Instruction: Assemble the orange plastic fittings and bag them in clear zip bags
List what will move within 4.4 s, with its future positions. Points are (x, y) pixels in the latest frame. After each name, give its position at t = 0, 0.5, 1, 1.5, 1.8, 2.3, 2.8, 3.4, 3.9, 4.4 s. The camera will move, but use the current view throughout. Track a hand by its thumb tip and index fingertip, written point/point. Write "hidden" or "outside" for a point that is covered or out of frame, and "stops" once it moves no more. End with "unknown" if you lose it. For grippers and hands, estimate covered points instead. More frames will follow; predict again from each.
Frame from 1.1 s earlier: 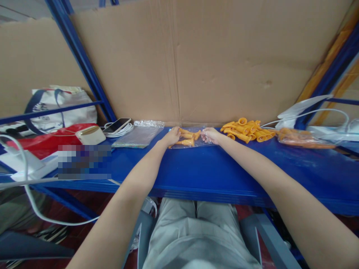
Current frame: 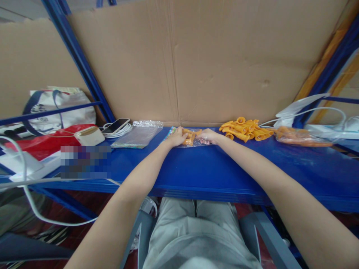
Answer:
orange plastic fitting: hidden hidden hidden hidden hidden hidden (227, 128) (225, 112) (211, 128) (205, 130)
right hand: (195, 139)/(198, 138) (196, 138)/(191, 135) (197, 136)/(197, 135) (196, 136)/(194, 131) (200, 131)/(198, 128) (222, 125)/(221, 124) (225, 134)/(226, 131) (223, 109)/(221, 107) (219, 117)/(215, 116) (216, 127)/(214, 123)

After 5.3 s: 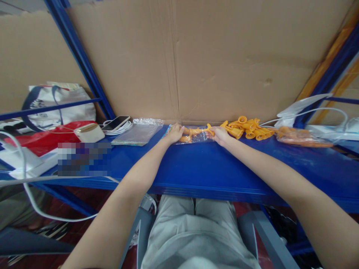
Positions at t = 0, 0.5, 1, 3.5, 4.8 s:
orange plastic fitting: (202, 131) (198, 134) (192, 135) hidden hidden
orange plastic fitting: hidden hidden hidden (224, 123) (205, 132)
right hand: (209, 130)/(207, 128) (203, 135)/(205, 135) (200, 138)/(200, 135) (223, 127)/(224, 126) (208, 133)/(207, 133)

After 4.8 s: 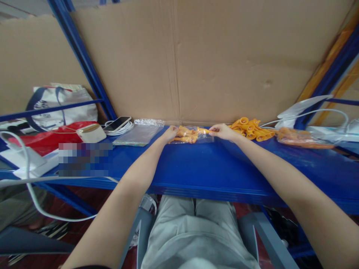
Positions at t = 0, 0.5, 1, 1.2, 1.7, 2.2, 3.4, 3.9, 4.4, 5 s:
clear zip bag with orange fittings: (190, 135) (194, 135) (195, 136) (194, 135) (195, 136) (195, 136) (193, 136) (192, 136) (193, 138) (197, 142)
left hand: (179, 129)/(178, 129) (189, 124)/(191, 129) (191, 128)/(188, 125) (192, 130)/(188, 126) (190, 128)/(188, 127) (189, 123)/(189, 125) (186, 125)/(185, 126) (181, 129)/(186, 129) (184, 127)/(186, 129) (182, 123)/(185, 128)
right hand: (208, 134)/(208, 133) (209, 134)/(208, 132) (207, 137)/(204, 135) (207, 136)/(204, 132) (207, 137)/(210, 135) (206, 135)/(208, 134) (207, 140)/(207, 135) (207, 124)/(209, 132) (211, 129)/(211, 130) (213, 124)/(216, 122)

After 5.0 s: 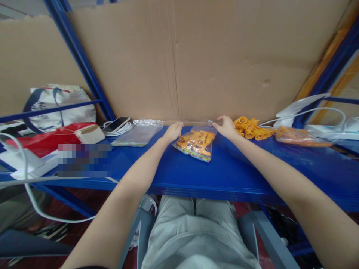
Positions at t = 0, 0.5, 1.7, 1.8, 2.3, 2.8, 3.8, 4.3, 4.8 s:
clear zip bag with orange fittings: (196, 142) (201, 145) (199, 147) (199, 148) (198, 146) (199, 148) (195, 147) (192, 148) (191, 148)
left hand: (181, 123)/(184, 128) (185, 127)/(188, 129) (182, 135)/(183, 131) (184, 134)/(184, 132) (182, 135)/(182, 133) (186, 136)/(185, 132) (178, 135)/(181, 138) (178, 134)/(180, 138) (179, 131)/(181, 134)
right hand: (212, 123)/(215, 122) (210, 129)/(213, 134) (211, 132)/(213, 131) (209, 132)/(212, 131) (209, 133)/(212, 132) (209, 134)/(211, 131) (211, 135)/(210, 138) (208, 137)/(208, 139) (201, 132)/(208, 136)

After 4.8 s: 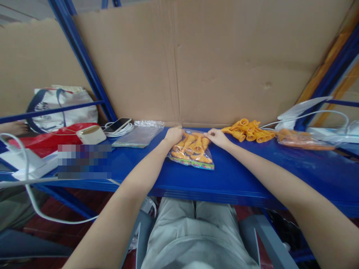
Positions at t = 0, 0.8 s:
clear zip bag with orange fittings: (192, 149) (196, 157)
left hand: (180, 133)/(181, 136) (190, 133)/(193, 135)
right hand: (202, 134)/(209, 138) (197, 139)/(199, 141)

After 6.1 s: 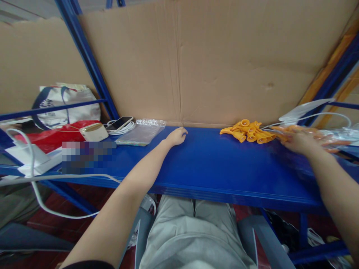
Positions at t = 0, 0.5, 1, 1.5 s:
left hand: (183, 135)/(188, 135) (183, 135)/(187, 135) (166, 135)/(162, 130) (165, 134)/(161, 133)

